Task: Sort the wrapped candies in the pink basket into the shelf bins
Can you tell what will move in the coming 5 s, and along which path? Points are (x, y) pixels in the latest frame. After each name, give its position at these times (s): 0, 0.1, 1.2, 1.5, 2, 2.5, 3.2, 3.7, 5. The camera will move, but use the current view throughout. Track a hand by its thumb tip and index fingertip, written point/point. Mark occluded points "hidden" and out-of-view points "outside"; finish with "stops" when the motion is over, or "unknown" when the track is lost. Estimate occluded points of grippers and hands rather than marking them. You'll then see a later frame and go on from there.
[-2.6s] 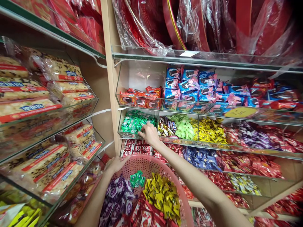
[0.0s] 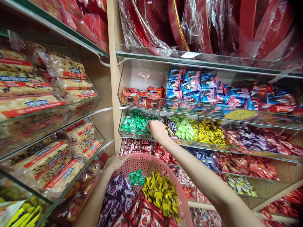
right hand: (149, 124)/(150, 126) (149, 124)/(151, 126) (155, 127)/(154, 128) (155, 127)/(154, 128) (153, 128)/(154, 130) (141, 168)/(142, 169) (155, 128)/(153, 130) (154, 127)/(154, 129) (158, 128)/(156, 130)

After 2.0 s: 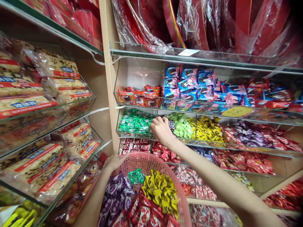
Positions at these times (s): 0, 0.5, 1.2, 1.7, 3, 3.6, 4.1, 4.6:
right hand: (150, 127)/(151, 129) (139, 167)/(140, 169) (152, 127)/(151, 129) (152, 126)/(152, 128) (155, 127)/(154, 129) (153, 129)/(152, 131) (154, 122)/(154, 125) (140, 155)/(142, 157)

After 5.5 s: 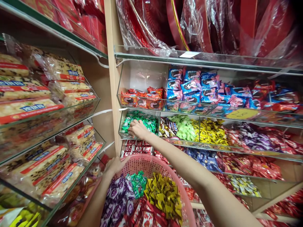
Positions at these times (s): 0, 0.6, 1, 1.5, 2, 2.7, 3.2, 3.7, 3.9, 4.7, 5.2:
pink plastic basket of candies: (141, 201) (140, 199) (140, 199) (140, 199) (142, 203) (140, 204) (137, 207) (138, 204) (137, 204) (136, 206) (136, 208)
left hand: (130, 157)/(121, 162) (128, 157)/(120, 162) (128, 156)/(120, 161) (130, 157)/(122, 162) (138, 156)/(129, 160) (148, 153)/(142, 159) (142, 155)/(138, 157) (141, 154)/(138, 158) (141, 154)/(138, 158) (144, 156)/(137, 161) (144, 156)/(137, 161)
right hand: (129, 132)/(131, 132) (129, 128)/(129, 130) (132, 136)/(131, 136) (147, 163)/(146, 161) (148, 157)/(150, 155) (146, 154)/(148, 161) (144, 160)/(145, 160) (146, 161)/(145, 158) (150, 143)/(147, 142) (150, 129)/(150, 131) (147, 165)/(144, 165)

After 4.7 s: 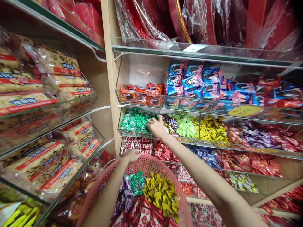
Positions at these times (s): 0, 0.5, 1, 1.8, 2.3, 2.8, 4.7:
right hand: (149, 126)/(149, 128) (146, 162)/(143, 162) (139, 137)/(137, 135) (146, 120)/(147, 122) (147, 154)/(148, 157) (140, 129)/(140, 130) (144, 159)/(142, 162)

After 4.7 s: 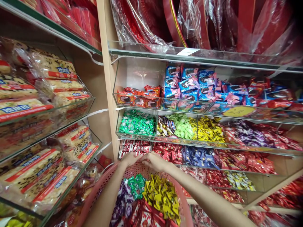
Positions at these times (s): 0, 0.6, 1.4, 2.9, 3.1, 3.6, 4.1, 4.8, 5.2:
pink plastic basket of candies: (134, 202) (135, 197) (137, 193) (137, 190) stops
right hand: (144, 163)/(141, 165) (141, 129)/(142, 128) (140, 122)/(141, 126) (146, 121)/(145, 121) (142, 139)/(139, 138) (143, 170)/(142, 168) (146, 172)/(146, 171) (147, 123)/(147, 125) (150, 125)/(149, 125)

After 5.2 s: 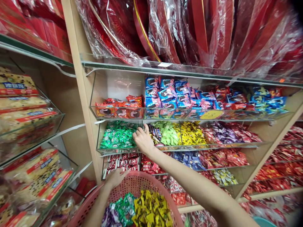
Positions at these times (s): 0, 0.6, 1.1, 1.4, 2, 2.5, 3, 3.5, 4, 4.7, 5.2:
pink plastic basket of candies: (126, 214) (127, 211) (126, 213) (126, 214) (127, 217) (127, 223) (127, 220) (125, 221) (125, 224) (126, 219) (127, 217)
right hand: (135, 137)/(135, 137) (132, 135)/(133, 137) (132, 133)/(133, 134) (133, 132)/(133, 132) (136, 131)/(134, 132) (134, 183)/(133, 186) (124, 158)/(127, 160) (132, 133)/(128, 132) (133, 131)/(130, 129) (130, 130)/(131, 130) (133, 129)/(132, 129)

